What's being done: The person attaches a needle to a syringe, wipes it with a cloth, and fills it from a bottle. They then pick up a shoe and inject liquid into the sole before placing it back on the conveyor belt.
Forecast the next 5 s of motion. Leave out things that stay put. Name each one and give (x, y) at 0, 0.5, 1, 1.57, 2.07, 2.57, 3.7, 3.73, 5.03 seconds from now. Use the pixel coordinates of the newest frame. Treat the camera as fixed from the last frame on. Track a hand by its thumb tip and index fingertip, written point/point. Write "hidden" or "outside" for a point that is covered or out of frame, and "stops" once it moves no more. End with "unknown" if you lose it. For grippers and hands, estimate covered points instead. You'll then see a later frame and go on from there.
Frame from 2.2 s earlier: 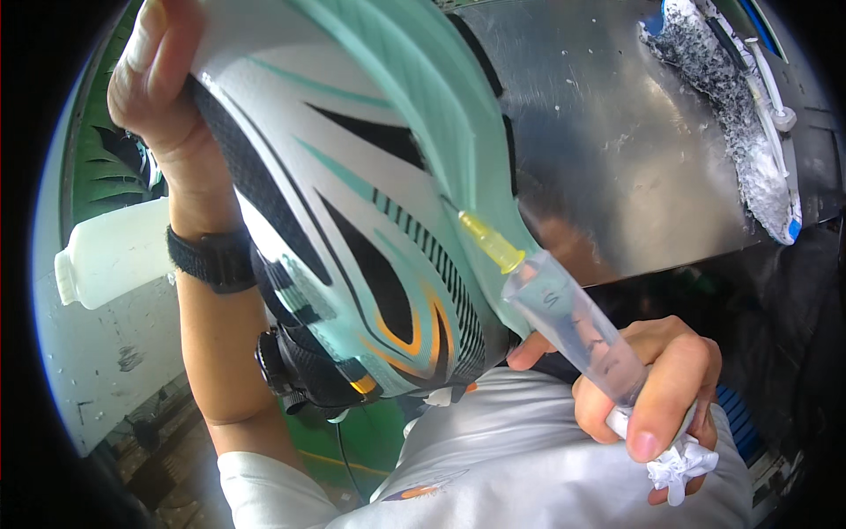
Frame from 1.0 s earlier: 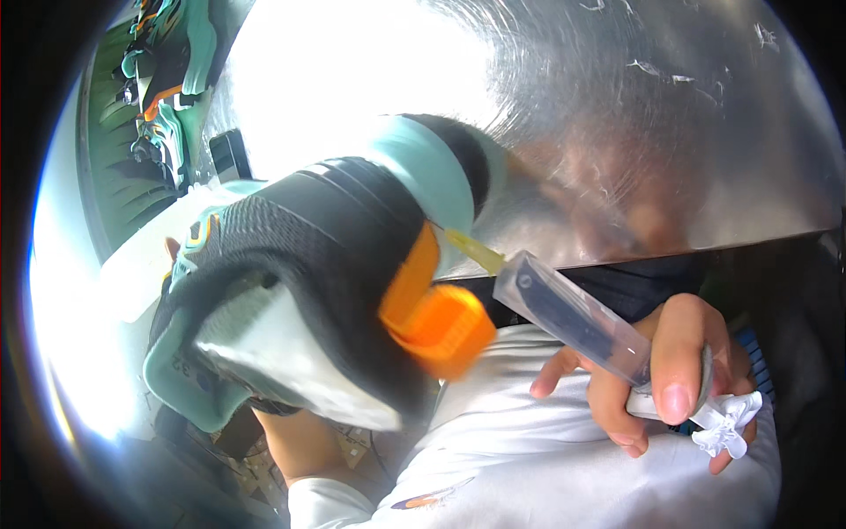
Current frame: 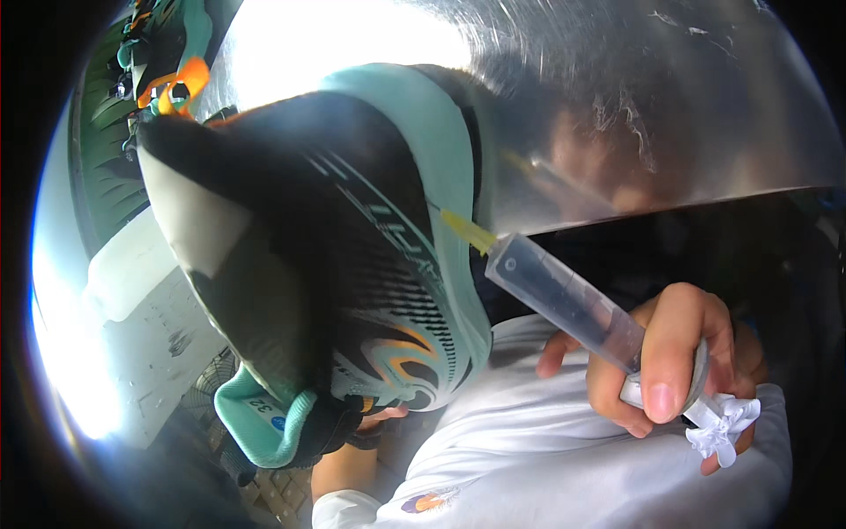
clear syringe with yellow needle: (571, 304) (563, 380) (576, 412) (592, 457) (646, 474) (671, 490) (628, 472) (628, 471) hidden
mint, black and white sneaker: (324, 258) (347, 240) (348, 220) (394, 224) (449, 213) (474, 193) (434, 133) (435, 132) (381, 245)
left hand: (349, 378)/(359, 323) (409, 410)/(432, 328) (423, 414)/(463, 333) (491, 423)/(531, 299) (565, 439)/(609, 319) (612, 460)/(668, 351) (535, 505)/(734, 351) (527, 493)/(735, 345) (277, 511)/(385, 499)
right hand: (725, 452)/(672, 401) outside/(605, 478) (608, 525)/(594, 489) outside/(598, 527) outside outside outside outside unknown

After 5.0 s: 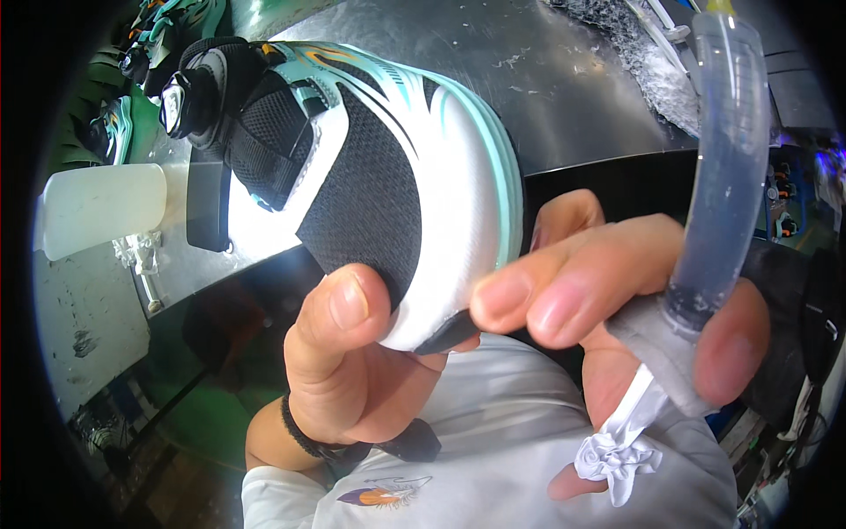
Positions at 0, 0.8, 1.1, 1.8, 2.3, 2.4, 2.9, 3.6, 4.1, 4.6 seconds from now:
clear syringe with yellow needle: (714, 231) (643, 13) (662, 11) (557, 68) (693, 117) (701, 120) outside (629, 21) (507, 89) (492, 76)
mint, black and white sneaker: (364, 179) outside outside stops
mint, black and white sneaker: hidden outside outside outside (393, 13) (393, 14) outside (364, 4) (307, 14) (315, 16)
left hand: (267, 276)/(429, 213) outside unknown
right hand: (533, 470)/(690, 389) (619, 117)/(631, 3) (666, 99)/(650, 13) (475, 189)/(526, 36) (639, 221)/(677, 106) (662, 238)/(686, 117) unknown

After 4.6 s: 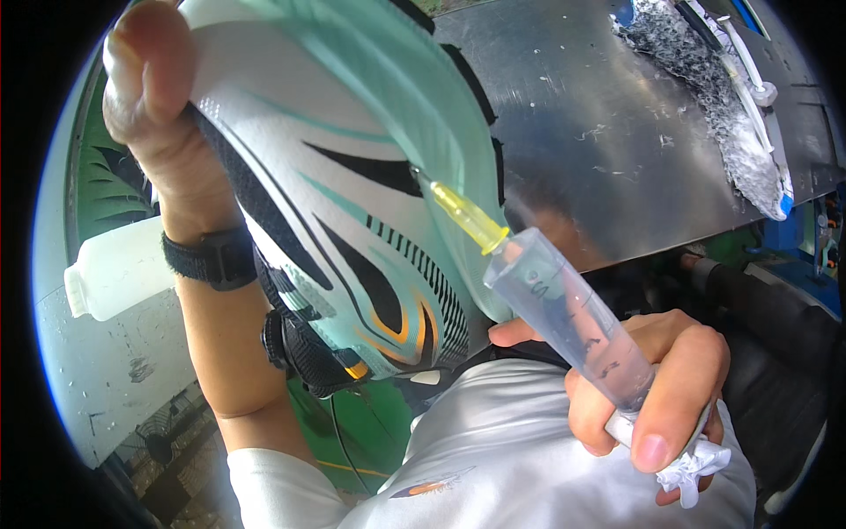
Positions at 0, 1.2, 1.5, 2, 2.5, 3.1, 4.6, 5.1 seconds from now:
clear syringe with yellow needle: (575, 321) (608, 290) (595, 281) (575, 294) (588, 311) (588, 378) (643, 407) (646, 402)
mint, black and white sneaker: (364, 198) (374, 273) (346, 267) (340, 302) (401, 264) (435, 280) (583, 310) (618, 305)
left hand: (62, 213)/outside (245, 259)/(258, 224) (292, 340)/(293, 313) (364, 404)/(363, 367) (445, 401)/(446, 346) (471, 399)/(490, 335) (616, 364)/(630, 276) (629, 338)/(655, 305)
right hand: (660, 509)/(660, 460) (731, 349)/(671, 312) (701, 356)/(655, 296) (678, 381)/(642, 314) (653, 411)/(629, 348) (644, 462)/(621, 418) (655, 468)/(652, 469) (643, 472)/(647, 475)

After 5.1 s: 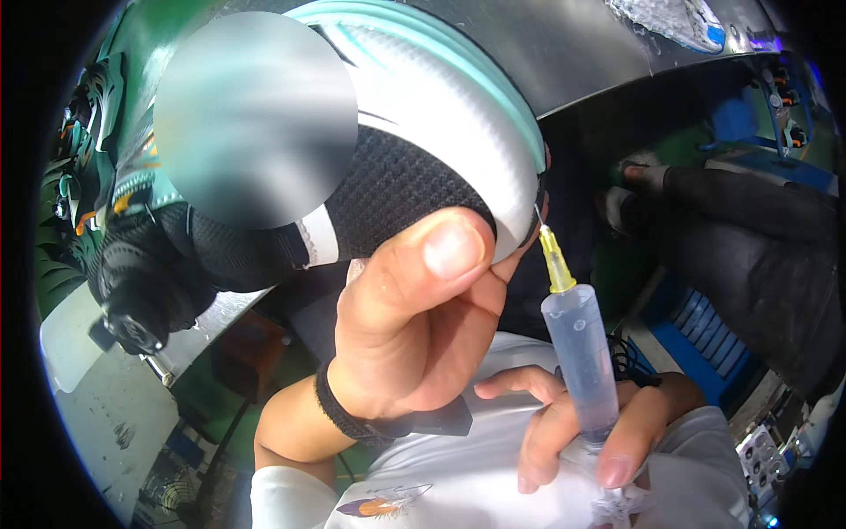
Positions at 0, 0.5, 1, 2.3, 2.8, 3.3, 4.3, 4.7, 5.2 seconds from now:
clear syringe with yellow needle: (583, 360) (542, 361) (539, 361) hidden outside outside hidden hidden hidden
mint, black and white sneaker: (337, 165) (338, 135) (328, 189) hidden hidden hidden hidden hidden hidden
left hand: (403, 231)/(499, 164) (405, 129)/(476, 127) (400, 158)/(472, 146) (110, 62)/(117, 64) (126, 60)/(124, 32) unknown
right hand: (602, 480)/(603, 494) (515, 484)/(518, 448) (509, 469)/(499, 448) (453, 222)/outside (445, 143)/outside (476, 75)/outside (765, 154)/outside unknown

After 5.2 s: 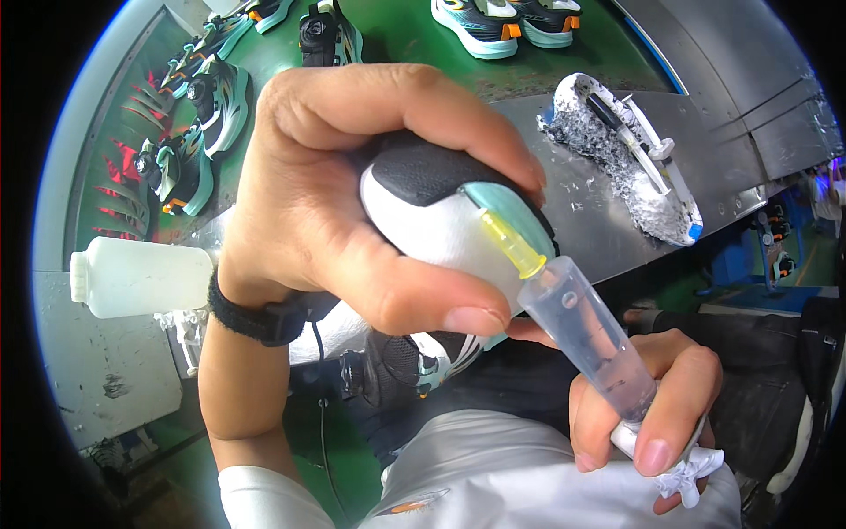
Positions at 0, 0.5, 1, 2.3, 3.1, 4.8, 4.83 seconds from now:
clear syringe with yellow needle: (592, 341) (584, 337) (532, 293) (549, 312) (523, 313) (581, 387) (582, 387)
mint, black and white sneaker: (443, 238) (444, 226) (402, 217) (352, 310) (342, 305) (457, 336) (457, 335)
left hand: (450, 380)/(509, 177) (399, 343)/(484, 140) (273, 138)/(379, 69) (256, 224)/(280, 206) (302, 352)/(299, 337) (490, 405)/(486, 369) (489, 404)/(486, 368)
right hand: outside/(642, 466) (628, 486)/(632, 427) (601, 414)/(590, 337) (646, 351)/(599, 316) (603, 360)/(569, 322) (654, 435)/(617, 394) (651, 439)/(615, 396)

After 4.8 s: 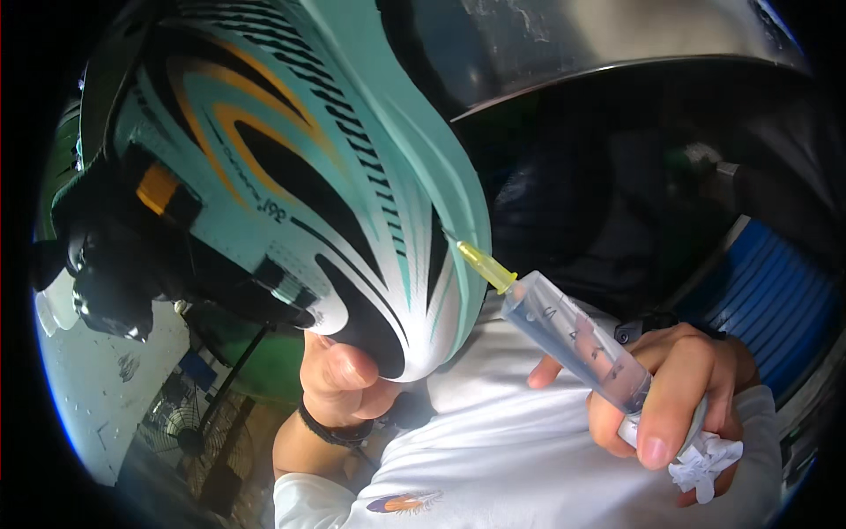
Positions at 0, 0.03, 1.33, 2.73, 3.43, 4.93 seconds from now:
clear syringe with yellow needle: (582, 344) (585, 344) (570, 428) (578, 377) hidden hidden
mint, black and white sneaker: (284, 192) (288, 189) (227, 64) hidden hidden hidden
left hand: (347, 367)/(382, 252) (346, 364)/(382, 249) (404, 381)/(566, 43) unknown
right hand: (683, 507)/(668, 449) (675, 507)/(661, 452) outside (475, 514)/(470, 528) unknown

